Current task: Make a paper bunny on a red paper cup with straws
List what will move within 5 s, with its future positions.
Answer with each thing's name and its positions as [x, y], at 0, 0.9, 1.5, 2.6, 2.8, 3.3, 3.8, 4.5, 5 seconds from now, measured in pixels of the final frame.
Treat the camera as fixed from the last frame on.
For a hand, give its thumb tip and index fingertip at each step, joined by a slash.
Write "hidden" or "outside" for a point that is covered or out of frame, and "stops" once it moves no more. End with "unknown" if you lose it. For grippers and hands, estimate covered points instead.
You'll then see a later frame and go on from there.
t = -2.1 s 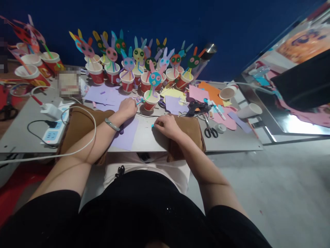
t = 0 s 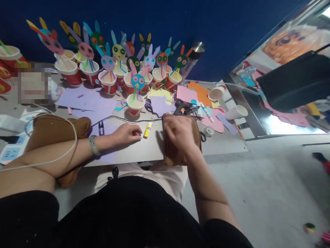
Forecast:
yellow glue stick: [147, 130] [152, 123] [155, 126] stops
left hand: [140, 138]/[141, 136] [142, 135]/[144, 127] [135, 138]/[135, 140] [134, 143]/[135, 141] [134, 145]/[137, 144] [136, 146]/[139, 144] [135, 146]/[138, 144] stops
right hand: [166, 124]/[164, 120] [143, 134]/[144, 135] [144, 131]/[145, 133] [139, 143]/[143, 134] [140, 143]/[143, 135] [141, 143]/[143, 135] [141, 143]/[143, 134] [158, 147]/[155, 142] [203, 120]/[202, 119]

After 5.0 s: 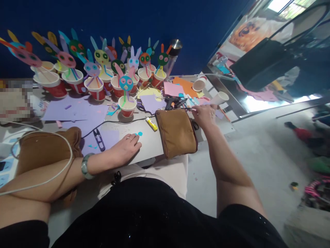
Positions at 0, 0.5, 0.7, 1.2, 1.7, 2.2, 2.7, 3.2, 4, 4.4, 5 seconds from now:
black marker: hidden hidden hidden hidden hidden hidden [201, 97] [193, 99] [181, 102] stops
right hand: [193, 110]/[192, 110] [189, 106]/[188, 108] [187, 103]/[185, 103] [190, 101]/[188, 98] [190, 101]/[189, 98] [184, 104]/[182, 102] [198, 98]/[197, 94] [189, 101]/[184, 101] [187, 103]/[191, 101] unknown

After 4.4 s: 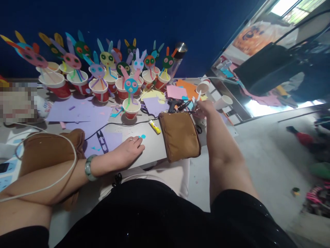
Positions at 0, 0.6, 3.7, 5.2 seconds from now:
white and blue pen: hidden [195, 98] [199, 105] hidden

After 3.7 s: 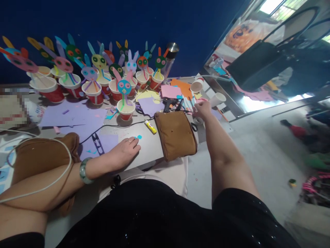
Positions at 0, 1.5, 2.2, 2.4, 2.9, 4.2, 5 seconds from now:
black marker: hidden hidden [198, 95] [197, 98] [159, 144] [183, 116] [153, 139]
white and blue pen: [193, 103] hidden hidden hidden [188, 107] stops
pink paper sheet: hidden hidden [193, 90] [193, 89] [199, 113] stops
left hand: [133, 150]/[135, 150] [133, 150]/[136, 150] [133, 149]/[136, 150] [135, 148]/[136, 149] [144, 151]/[144, 149] [135, 156]/[137, 157] [142, 161]/[141, 145]

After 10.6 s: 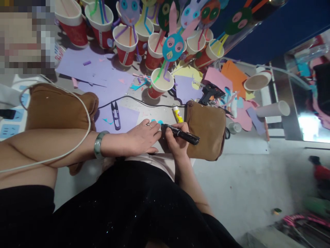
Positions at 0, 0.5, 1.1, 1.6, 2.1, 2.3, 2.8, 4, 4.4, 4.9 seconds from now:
black marker: [182, 135] [181, 133] [184, 134] [181, 134] [184, 135] [182, 135] [181, 135] [177, 128] [174, 129] [173, 129]
right hand: [167, 127]/[172, 128] [167, 127]/[171, 127] [169, 127]/[173, 127] [167, 127]/[171, 127] [169, 127]/[173, 128] [168, 127]/[172, 128] [168, 128]/[172, 129] [162, 124]/[167, 122] [160, 124]/[164, 123] [159, 124]/[162, 123]

